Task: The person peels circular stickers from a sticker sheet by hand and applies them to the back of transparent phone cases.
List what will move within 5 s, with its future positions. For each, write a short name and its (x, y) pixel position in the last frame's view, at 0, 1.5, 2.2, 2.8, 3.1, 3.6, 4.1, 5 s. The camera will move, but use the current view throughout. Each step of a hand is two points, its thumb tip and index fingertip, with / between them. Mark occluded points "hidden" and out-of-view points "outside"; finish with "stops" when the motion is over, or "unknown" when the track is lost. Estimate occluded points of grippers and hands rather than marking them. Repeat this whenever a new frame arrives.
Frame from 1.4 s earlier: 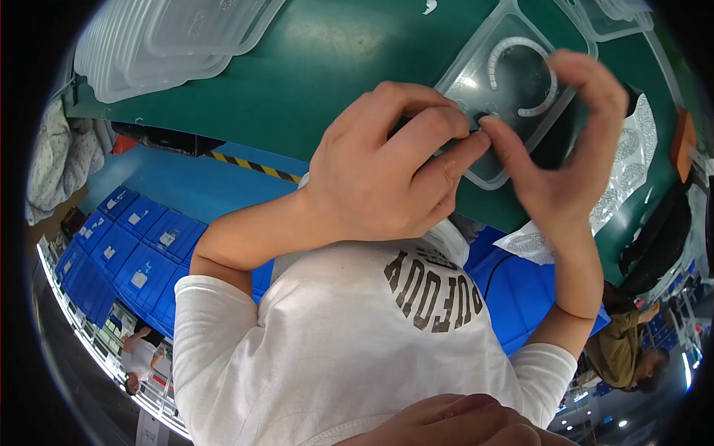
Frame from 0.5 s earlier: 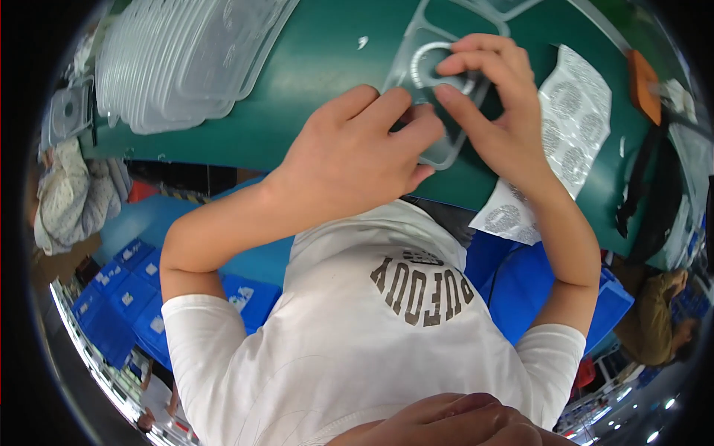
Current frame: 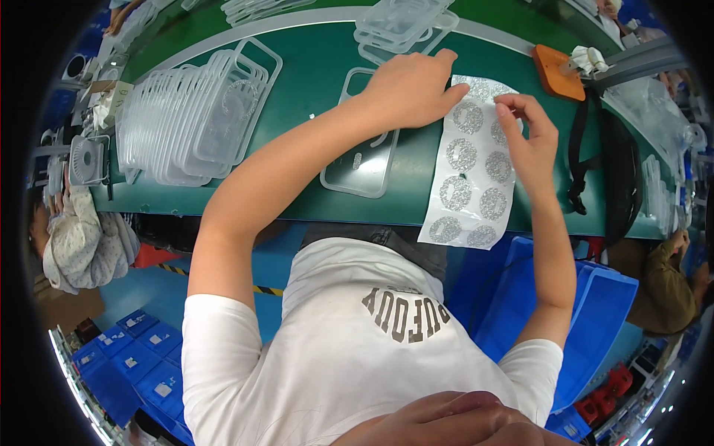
transparent phone case: (364, 139) (364, 139) (364, 139) (364, 139) (364, 139) (375, 125) (359, 152) (359, 156)
sheet of glitter stickers: (474, 162) (483, 174) (507, 142) (505, 115) stops
glitter ring sticker: hidden (478, 111) (572, 108) (490, 129) (448, 144) (432, 114) (360, 143) (356, 140)
left hand: (449, 92)/(445, 58) (467, 113)/(451, 91) (470, 75)/(469, 66) (486, 137)/(495, 126) (423, 135)/(439, 130) (377, 173)/(365, 144) (346, 208)/(345, 165) (351, 207)/(341, 162)
right hand: (494, 108)/(495, 99) (483, 117)/(482, 114) (587, 119)/(580, 113) (490, 138)/(497, 125) (464, 129)/(468, 109) (452, 82)/(438, 77) (363, 136)/(366, 127) (357, 135)/(364, 131)

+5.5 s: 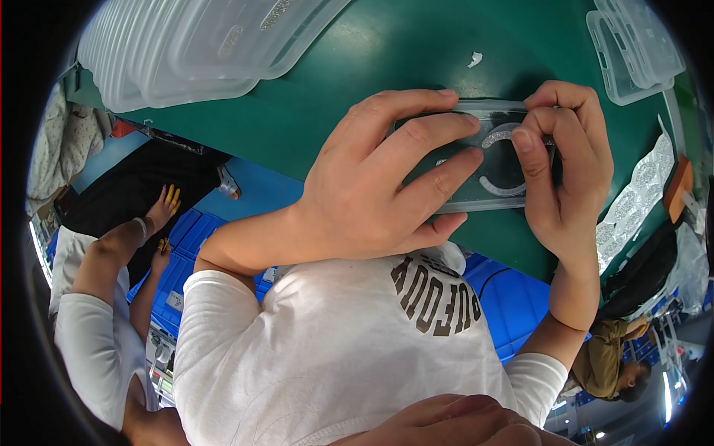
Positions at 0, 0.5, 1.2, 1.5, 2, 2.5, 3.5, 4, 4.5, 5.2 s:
transparent phone case: (499, 156) (499, 156) (497, 157) (497, 157) (499, 157) (501, 159) (512, 155) (515, 156) (516, 157) (539, 158)
glitter ring sticker: (508, 130) (508, 129) (508, 128) (509, 129) (509, 127) (511, 128) (530, 130) (530, 128) (531, 129) (545, 148)
right hand: (522, 124)/(530, 127) (520, 124)/(529, 126) (511, 128)/(527, 129) (513, 132)/(529, 130) (511, 127)/(528, 128) (517, 132)/(536, 132) (521, 136)/(544, 124) (531, 139)/(549, 142) (533, 134)/(553, 144) (543, 146)/(556, 150)

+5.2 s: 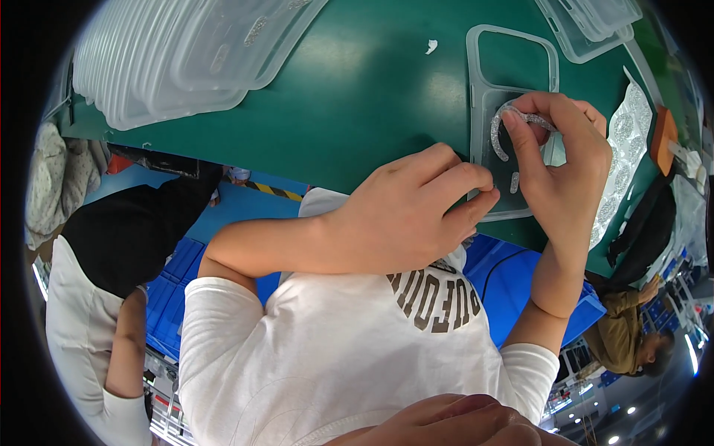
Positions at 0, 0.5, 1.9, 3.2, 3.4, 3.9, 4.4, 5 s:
transparent phone case: (510, 128) (508, 126) (506, 132) (488, 129) (487, 132) (486, 136) (494, 139) (499, 142)
glitter ring sticker: (511, 115) (514, 111) (516, 115) (499, 123) (500, 128) (505, 132) (508, 135) (506, 139)
left hand: (451, 223)/(488, 192) (445, 212)/(489, 186) (452, 143)/(491, 135) (477, 186)/(489, 177) (463, 200)/(502, 178) (439, 188)/(484, 149) (445, 193)/(488, 151) (452, 213)/(490, 165)
right hand: (509, 114)/(521, 113) (514, 118)/(531, 103) (523, 116)/(549, 113) (512, 125)/(533, 118) (508, 130)/(528, 121) (506, 124)/(523, 117) (509, 121)/(522, 118) (514, 118)/(530, 122)

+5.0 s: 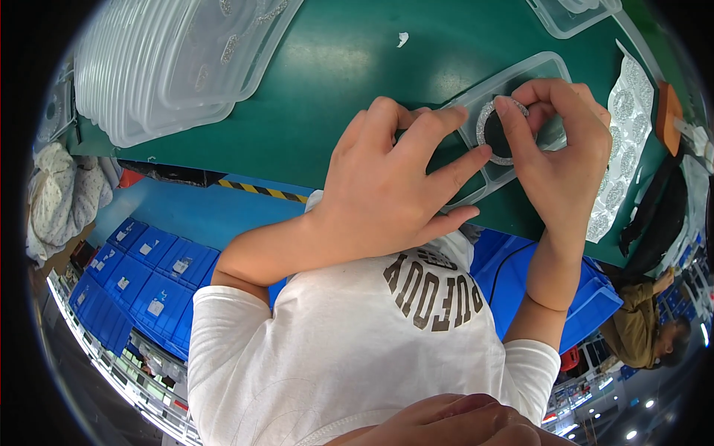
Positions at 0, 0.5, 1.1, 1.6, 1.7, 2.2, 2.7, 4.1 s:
transparent phone case: (491, 132) (491, 131) (500, 131) (499, 129) (499, 129) (482, 134) outside (278, 14)
glitter ring sticker: (498, 127) (498, 129) (506, 129) (504, 127) (503, 128) (485, 147) outside (288, 6)
left hand: (449, 207)/(483, 156) (451, 209)/(481, 154) (445, 207)/(480, 151) (444, 199)/(478, 148) (446, 194)/(478, 146) (401, 126)/(470, 140) (322, 72)/(323, 23) (434, 168)/(466, 103)
right hand: (505, 106)/(521, 108) (513, 102)/(527, 104) (541, 103)/(554, 95) (518, 94)/(542, 91) (513, 91)/(538, 89) (501, 113)/(499, 70) (347, 23)/outside (582, 201)/(595, 193)

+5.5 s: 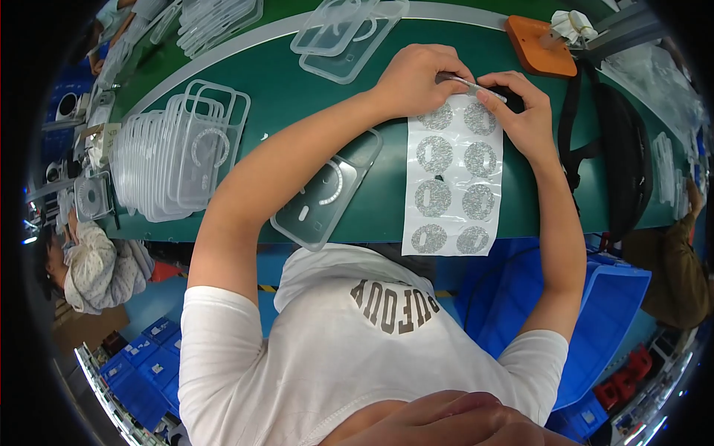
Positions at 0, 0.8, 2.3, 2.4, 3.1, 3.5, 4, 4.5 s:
transparent phone case: (328, 187) (328, 187) (357, 162) stops
sheet of glitter stickers: (454, 167) (451, 174) (461, 132) stops
left hand: (463, 88)/(466, 82) (466, 87)/(466, 84) (343, 240)/(332, 211) (345, 238)/(332, 210) (348, 235)/(333, 208) stops
right hand: (478, 95)/(480, 82) (482, 94)/(484, 87) (343, 189)/(347, 185) stops

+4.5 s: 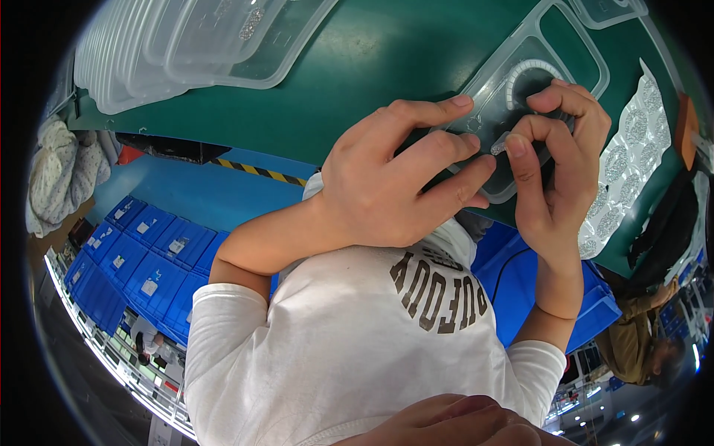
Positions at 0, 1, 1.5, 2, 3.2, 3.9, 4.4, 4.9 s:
transparent phone case: (524, 100) (523, 100) (524, 99) (522, 102) (497, 86) stops
sheet of glitter stickers: (627, 162) (627, 162) (627, 162) (627, 162) (593, 152) (571, 146) (565, 139) (568, 136)
left hand: (467, 194)/(485, 158) (474, 197)/(494, 153) (472, 196)/(488, 151) (467, 193)/(492, 148) (630, 102)/(650, 75) (617, 106)/(630, 93) (624, 101)/(630, 102) (635, 105)/(638, 106)
right hand: (507, 138)/(516, 139) (505, 138)/(517, 134) (504, 137)/(520, 132) (557, 125)/(573, 96) (651, 150)/(657, 145) (630, 123)/(640, 113) (635, 123)/(639, 119) (644, 128)/(658, 124)

